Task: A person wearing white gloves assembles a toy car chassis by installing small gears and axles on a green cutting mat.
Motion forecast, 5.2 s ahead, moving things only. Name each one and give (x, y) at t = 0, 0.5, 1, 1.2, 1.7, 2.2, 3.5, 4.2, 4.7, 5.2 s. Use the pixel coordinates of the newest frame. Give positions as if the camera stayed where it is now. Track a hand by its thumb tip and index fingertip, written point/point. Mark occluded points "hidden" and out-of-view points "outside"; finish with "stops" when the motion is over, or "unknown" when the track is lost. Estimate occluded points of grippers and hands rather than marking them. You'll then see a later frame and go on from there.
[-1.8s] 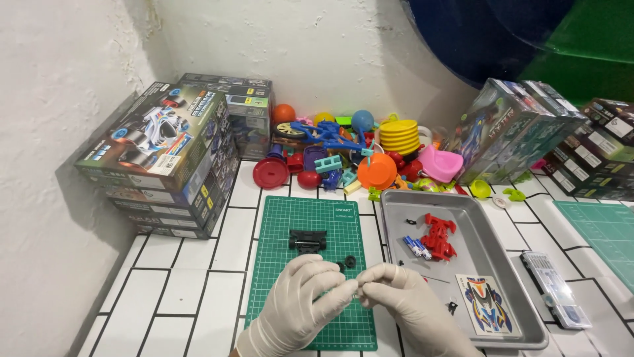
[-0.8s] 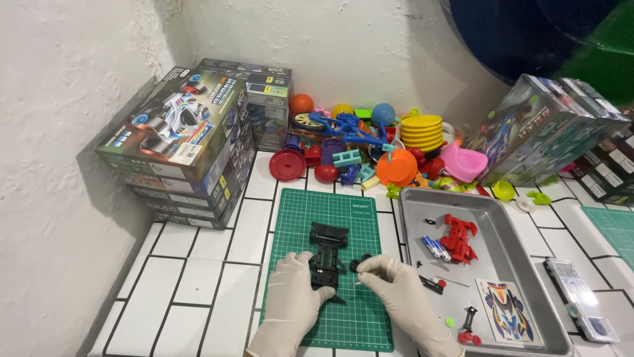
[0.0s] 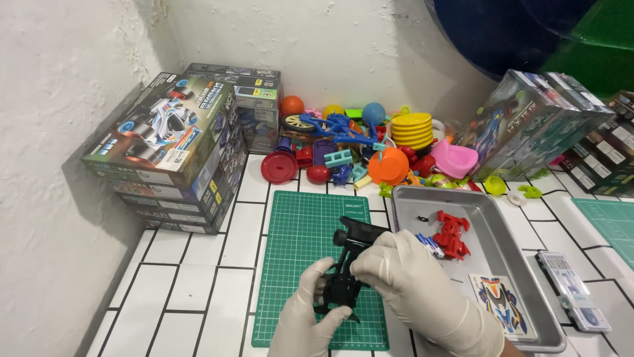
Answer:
black toy car chassis: (350, 266) (345, 263) (332, 257) (331, 256) (332, 256) (335, 260) stops
small metal contact clip: hidden hidden (353, 287) (352, 293) (346, 287) (358, 297) hidden hidden hidden (338, 292)
left hand: (348, 311)/(332, 260) (348, 306)/(322, 258) (346, 299)/(309, 253) (347, 296)/(308, 252) (351, 293)/(310, 251) (354, 306)/(313, 258) (353, 305)/(320, 274) (354, 310)/(322, 274) (352, 308)/(315, 268) (352, 309)/(320, 262)
right hand: (358, 269)/(356, 273) (364, 268)/(355, 259) (353, 279)/(357, 279) (352, 281)/(356, 280) (351, 287)/(348, 276) (367, 296)/(363, 290) (357, 294)/(351, 283) (350, 290)/(350, 286) (343, 293)/(340, 284) (347, 295)/(349, 290)

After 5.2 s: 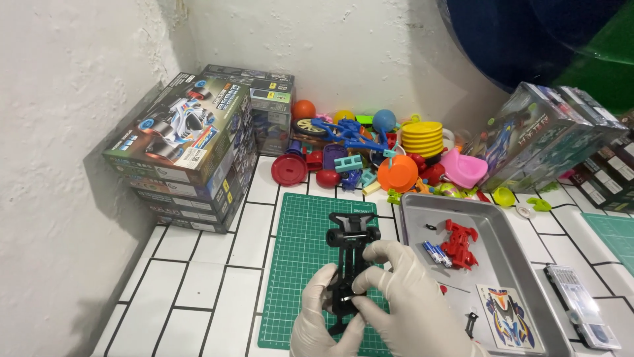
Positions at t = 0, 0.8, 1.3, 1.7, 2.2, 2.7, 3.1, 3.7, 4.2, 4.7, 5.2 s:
small metal contact clip: (348, 297) (350, 295) (351, 304) (348, 300) (343, 295) (343, 291) (343, 291) hidden hidden hidden (343, 285)
left hand: (362, 314)/(331, 267) (361, 313)/(328, 262) (365, 322)/(333, 268) (365, 321)/(333, 266) (363, 310)/(323, 262) (359, 312)/(327, 256) (341, 299)/(328, 259) (348, 311)/(334, 264) (348, 313)/(335, 266) (344, 307)/(330, 262) (340, 292)/(326, 253)
right hand: (357, 301)/(359, 296) (359, 279)/(350, 269) (362, 294)/(368, 291) (369, 295)/(376, 295) (372, 299)/(366, 260) (359, 293)/(359, 260) (364, 295)/(378, 251) (354, 291)/(351, 286) (352, 288)/(350, 289) (360, 290)/(347, 278) (365, 290)/(372, 247)

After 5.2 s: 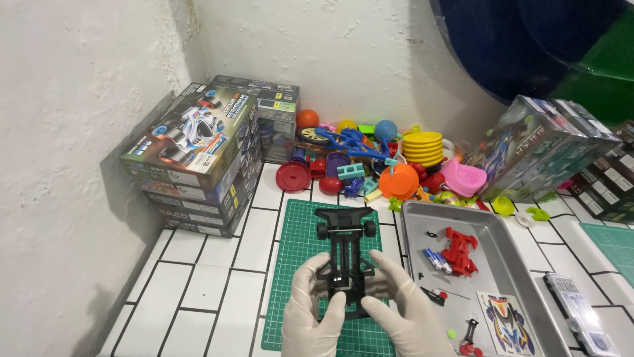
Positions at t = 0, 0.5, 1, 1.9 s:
black toy car chassis: (346, 262) (347, 264) (344, 275) (344, 278)
small metal contact clip: (344, 287) (346, 289) (347, 299) (349, 300)
left hand: (341, 294)/(328, 256) (332, 289)/(333, 261) (329, 271)/(341, 270) (335, 271)/(349, 271)
right hand: (366, 291)/(373, 251) (358, 298)/(368, 254) (358, 306)/(364, 263) (364, 305)/(361, 263)

